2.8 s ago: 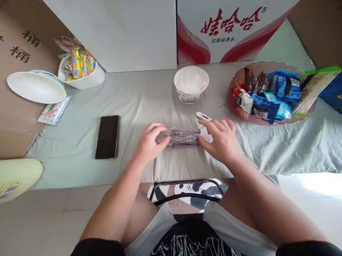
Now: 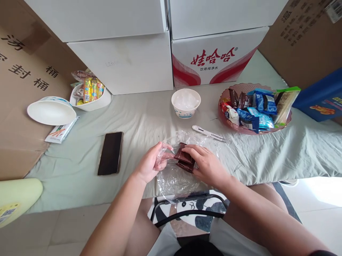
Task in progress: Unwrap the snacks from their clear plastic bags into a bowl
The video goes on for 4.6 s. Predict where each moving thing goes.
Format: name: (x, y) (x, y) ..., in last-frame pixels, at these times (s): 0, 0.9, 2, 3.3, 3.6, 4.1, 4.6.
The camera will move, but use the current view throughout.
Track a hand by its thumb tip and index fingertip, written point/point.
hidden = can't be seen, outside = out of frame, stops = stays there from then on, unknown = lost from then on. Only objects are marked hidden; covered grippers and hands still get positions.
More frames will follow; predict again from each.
dark brown snack packets: (185, 158) (271, 77) (255, 91) stops
clear plastic wrap: (179, 167) (194, 155) (184, 169) (184, 144) (189, 142) (193, 145) (187, 148)
left hand: (166, 141)/(170, 151) (179, 134)/(180, 146) (153, 135)/(154, 160) (168, 139)/(165, 141) (166, 140)/(164, 137) (153, 133)/(151, 144) (160, 142)/(154, 137)
right hand: (188, 162)/(180, 153) (258, 87)/(280, 67) (190, 148)/(190, 147) (204, 138)/(207, 141) (212, 139)/(219, 138) (227, 140)/(235, 142) (213, 141)/(219, 135)

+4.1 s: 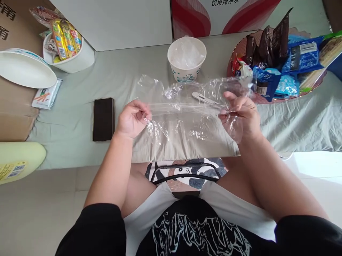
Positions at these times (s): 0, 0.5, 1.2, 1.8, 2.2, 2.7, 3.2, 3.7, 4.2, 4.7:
clear plastic wrap: (187, 112) (180, 117) (167, 141) (190, 124) (189, 135) (188, 120) (183, 122) (188, 124) (174, 116) (179, 114)
left hand: (142, 98)/(140, 110) (151, 109)/(143, 103) (164, 126)/(171, 111) (183, 120)/(181, 117) (175, 125)/(177, 124) (180, 122)/(177, 102) (180, 117)/(178, 116) (173, 114)/(168, 120) (166, 111)/(152, 91) (145, 98)/(138, 98)
right hand: (228, 108)/(236, 110) (211, 108)/(219, 102) (188, 145)/(182, 139) (198, 118)/(197, 121) (193, 120)/(194, 111) (195, 116)/(202, 99) (190, 120)/(192, 115) (218, 104)/(202, 122) (190, 127)/(188, 117) (190, 126)/(190, 125)

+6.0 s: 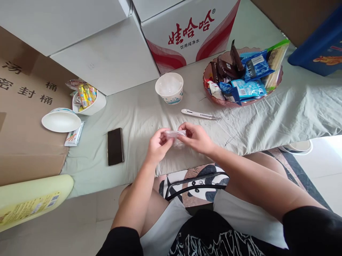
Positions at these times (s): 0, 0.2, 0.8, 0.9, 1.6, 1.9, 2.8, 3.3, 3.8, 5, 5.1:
clear plastic wrap: (175, 134) (145, 126) hidden hidden hidden hidden hidden hidden hidden hidden hidden
paper cup stuffed with plastic: (170, 88) (170, 88) (176, 76) (181, 71) (259, 4) (251, 16) (251, 16) hidden hidden hidden hidden
pink scalloped bowl of snacks: (242, 78) (242, 78) (243, 76) (236, 76) (267, 76) (265, 71) (262, 39) (251, 33) (239, 25) stops
left hand: (172, 138)/(168, 131) (143, 127)/(138, 129) (178, 88)/(177, 90) (184, 87)/(183, 86) (249, 25)/(250, 22) (223, 45)/(229, 36) (177, 95)/(180, 89) (177, 98)/(180, 91) (177, 98)/(180, 92) (150, 177)/(154, 174) (147, 177)/(152, 175)
right hand: (177, 136)/(180, 134) (189, 119)/(190, 122) (245, 102)/(237, 101) (244, 104)/(236, 102) (265, 97)/(261, 103) (264, 92)/(259, 99) (249, 61)/(253, 63) unknown

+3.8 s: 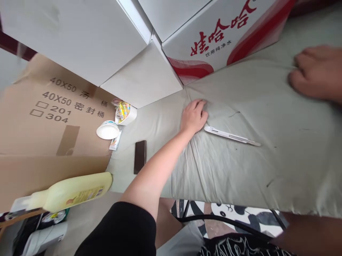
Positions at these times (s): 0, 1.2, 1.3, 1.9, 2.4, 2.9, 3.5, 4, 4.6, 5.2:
white square plastic bowl: (126, 114) (126, 114) (126, 114) (149, 120) (185, 51) (254, 64) (273, 88) stops
empty patterned paper cup: (108, 131) (108, 131) (108, 131) (108, 131) (108, 131) (108, 131) (108, 131) (115, 126) (199, 125) (203, 118)
white utility knife: (231, 136) (231, 136) (231, 136) (231, 136) (231, 136) (231, 136) hidden hidden hidden (222, 134)
bunch of yellow snack sticks: (123, 111) (123, 111) (123, 111) (125, 129) (107, 161) (107, 161) (107, 161) (107, 161) (107, 161) (160, 129)
clear plastic wrap: hidden hidden hidden hidden (160, 133) (160, 133) (160, 133) (160, 133) (160, 133) (167, 128)
wrapped red snack bundle: (118, 101) (118, 101) (118, 101) (136, 106) (165, 100) (209, 90) stops
left hand: (202, 112)/(206, 104) (164, 203)/(170, 199) (163, 201)/(168, 199) (165, 200)/(173, 196) (174, 197)/(182, 196) (171, 194)/(178, 194) (170, 192)/(180, 188) unknown

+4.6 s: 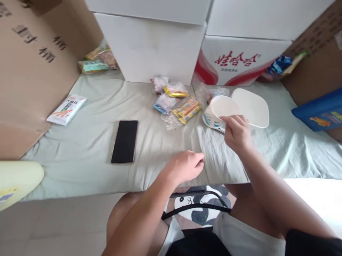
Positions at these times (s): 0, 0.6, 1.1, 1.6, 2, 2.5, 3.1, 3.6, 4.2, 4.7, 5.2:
white utility knife: hidden (224, 128) (218, 143) (212, 161) (202, 173) (203, 173) (217, 139) (254, 131) (234, 148) (242, 136) (215, 151)
bunch of yellow snack sticks: (186, 110) (184, 109) (183, 128) (181, 148) (188, 146) (192, 147) (198, 145) (200, 147) (204, 162) (191, 142) (192, 141)
clear plastic wrap: (179, 116) (186, 110) (186, 126) (185, 143) (191, 146) (196, 146) (203, 145) (204, 145) (218, 158) (198, 140) (199, 145)
left hand: (199, 163)/(199, 169) (180, 119)/(177, 117) unknown
right hand: (227, 125)/(217, 120) (225, 131)/(221, 127) (224, 144)/(217, 145) (208, 160)/(198, 150) (204, 164)/(187, 161) (205, 163)/(196, 165) (207, 143)/(206, 136) (246, 118)/(233, 128) (228, 146)/(224, 152) (234, 134)/(229, 133) (216, 153)/(206, 144)

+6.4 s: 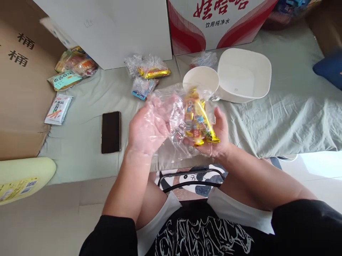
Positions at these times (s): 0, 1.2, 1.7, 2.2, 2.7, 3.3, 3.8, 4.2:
white square plastic bowl: (244, 75) (244, 74) (222, 98) (218, 91) stops
bunch of yellow snack sticks: (199, 121) (239, 74) (216, 97) (212, 91) stops
clear plastic wrap: (174, 124) (166, 117) (154, 123) (164, 139) (183, 144) (194, 136) (188, 132) (196, 125)
left hand: (154, 99)/(165, 107) (124, 96)/(125, 98) (118, 99)/(120, 103) (136, 100)/(141, 120) (146, 108)/(145, 122) (173, 118)/(173, 120) (145, 104)/(157, 97) (165, 105)/(161, 108)
right hand: (211, 108)/(181, 112) (228, 97)/(226, 91) (223, 119)/(209, 121) (197, 142)/(199, 99) (205, 118)/(199, 113) (223, 105)/(227, 105) (215, 107)/(221, 110) (231, 116)/(242, 108)

